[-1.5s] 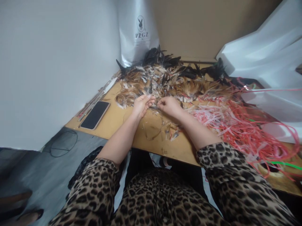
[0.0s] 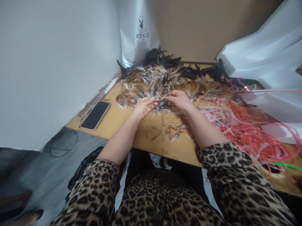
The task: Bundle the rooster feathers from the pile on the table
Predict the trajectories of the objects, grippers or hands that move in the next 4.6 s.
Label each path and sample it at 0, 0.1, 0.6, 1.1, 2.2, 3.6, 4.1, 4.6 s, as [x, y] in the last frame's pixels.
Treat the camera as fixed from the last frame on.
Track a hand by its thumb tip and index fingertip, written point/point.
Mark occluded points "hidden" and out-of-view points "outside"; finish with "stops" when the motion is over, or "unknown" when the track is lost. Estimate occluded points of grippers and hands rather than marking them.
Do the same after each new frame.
bunch of brown rooster feathers: [161, 95] [162, 95] [161, 95] [156, 93] [156, 92] [159, 92] stops
left hand: [154, 98]/[156, 98] [155, 99]/[156, 99] [157, 101]/[158, 101] [154, 96]/[154, 98] [159, 98]/[158, 100] [161, 101]/[160, 103] stops
right hand: [165, 98]/[167, 98] [166, 96]/[167, 97] [163, 100]/[163, 99] [156, 99]/[158, 98] [160, 96]/[162, 101] stops

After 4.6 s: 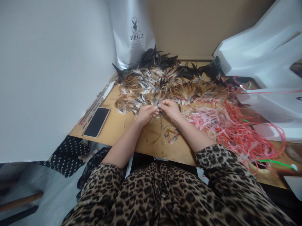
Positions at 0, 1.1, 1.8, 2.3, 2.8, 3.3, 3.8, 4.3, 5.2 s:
bunch of brown rooster feathers: [156, 99] [148, 98] [155, 100] [156, 100] [157, 100] [157, 101] [157, 101] [154, 101] [153, 100]
left hand: [158, 107]/[158, 109] [151, 103]/[152, 105] [158, 107]/[158, 107] [158, 107]/[157, 109] [159, 108]/[159, 110] [159, 108]/[159, 111] [160, 109]/[160, 111] [157, 107]/[159, 107] [155, 106]/[157, 107]
right hand: [158, 104]/[161, 106] [166, 110]/[164, 110] [161, 102]/[165, 106] [157, 105]/[160, 106] [158, 105]/[162, 107] [158, 105]/[162, 107] [158, 105]/[162, 107] [157, 109]/[158, 99] [158, 108]/[159, 100]

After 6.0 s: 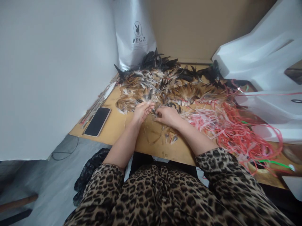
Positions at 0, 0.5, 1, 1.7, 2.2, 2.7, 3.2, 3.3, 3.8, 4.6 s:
bunch of brown rooster feathers: [147, 98] [151, 99] [154, 99] [154, 99] [155, 99] [156, 100] [147, 97] [147, 97] [150, 98] [156, 100]
left hand: [150, 102]/[152, 102] [153, 104]/[155, 104] [155, 105]/[156, 105] [156, 106]/[157, 106] [157, 106]/[157, 106] [160, 108]/[159, 110] [151, 102]/[152, 102] [150, 102]/[152, 102] [151, 102]/[152, 103] [158, 107]/[159, 109]
right hand: [156, 118]/[156, 114] [167, 98]/[168, 100] [158, 105]/[159, 106] [157, 106]/[158, 107] [158, 104]/[160, 105] [159, 104]/[161, 106] [166, 112]/[165, 114] [166, 114]/[166, 115] [168, 117]/[168, 118] [158, 105]/[161, 106]

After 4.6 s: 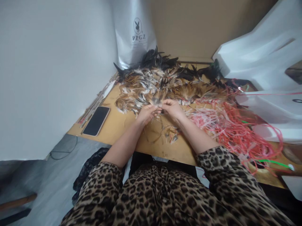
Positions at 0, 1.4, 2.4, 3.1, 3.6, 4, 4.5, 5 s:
bunch of brown rooster feathers: [156, 99] [156, 99] [152, 97] [156, 100] [154, 99] [146, 97] [145, 97] [148, 98]
left hand: [158, 106]/[159, 108] [161, 107]/[160, 109] [155, 104]/[155, 105] [158, 106]/[159, 106] [156, 105]/[157, 106] [149, 100]/[150, 100] [149, 101]/[150, 101] [153, 103]/[153, 105]
right hand: [158, 104]/[161, 106] [159, 105]/[163, 107] [162, 111]/[162, 111] [161, 103]/[162, 104] [163, 104]/[163, 103] [159, 111]/[159, 110] [164, 104]/[163, 105] [162, 106]/[163, 108]

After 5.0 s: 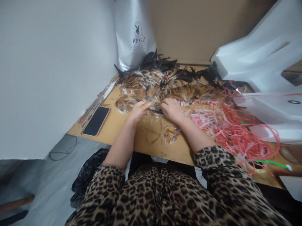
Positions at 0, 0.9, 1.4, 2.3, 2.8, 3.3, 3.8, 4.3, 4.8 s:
bunch of brown rooster feathers: [148, 99] [149, 98] [155, 99] [161, 100] [161, 101] [162, 99] [161, 102] stops
left hand: [152, 104]/[152, 105] [151, 103]/[151, 105] [157, 106]/[157, 107] [161, 109]/[162, 112] [159, 110]/[160, 112] [162, 110]/[162, 112] [161, 109]/[160, 113] [159, 108]/[159, 110] [159, 108]/[158, 109]
right hand: [161, 107]/[162, 108] [157, 107]/[159, 106] [159, 105]/[161, 107] [160, 108]/[161, 107] [159, 108]/[161, 110] [160, 107]/[163, 111] [163, 106]/[165, 107] [185, 122]/[185, 123] [188, 127]/[187, 128]

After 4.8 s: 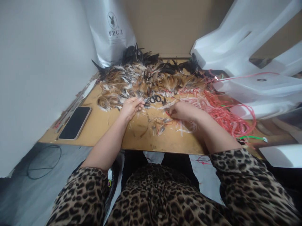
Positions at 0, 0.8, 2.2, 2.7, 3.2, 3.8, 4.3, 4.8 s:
bunch of brown rooster feathers: [143, 93] [147, 97] [139, 92] [146, 97] [148, 99] [149, 101] [158, 112] [149, 97]
short pink plastic string: [168, 112] [152, 107] [148, 102] [150, 105] [150, 106] [150, 109] [154, 113] [147, 104]
left hand: [142, 99]/[142, 101] [148, 103]/[149, 105] [140, 97]/[141, 98] [147, 104]/[149, 105] [149, 106]/[149, 108] [151, 110]/[149, 112] [156, 117]/[154, 120] [146, 101]/[146, 103]
right hand: [174, 116]/[173, 117] [156, 109]/[156, 107] [154, 103]/[155, 105] [154, 103]/[154, 105] [155, 103]/[154, 105] [154, 106]/[154, 107] [152, 109]/[154, 110] [150, 105]/[149, 107]

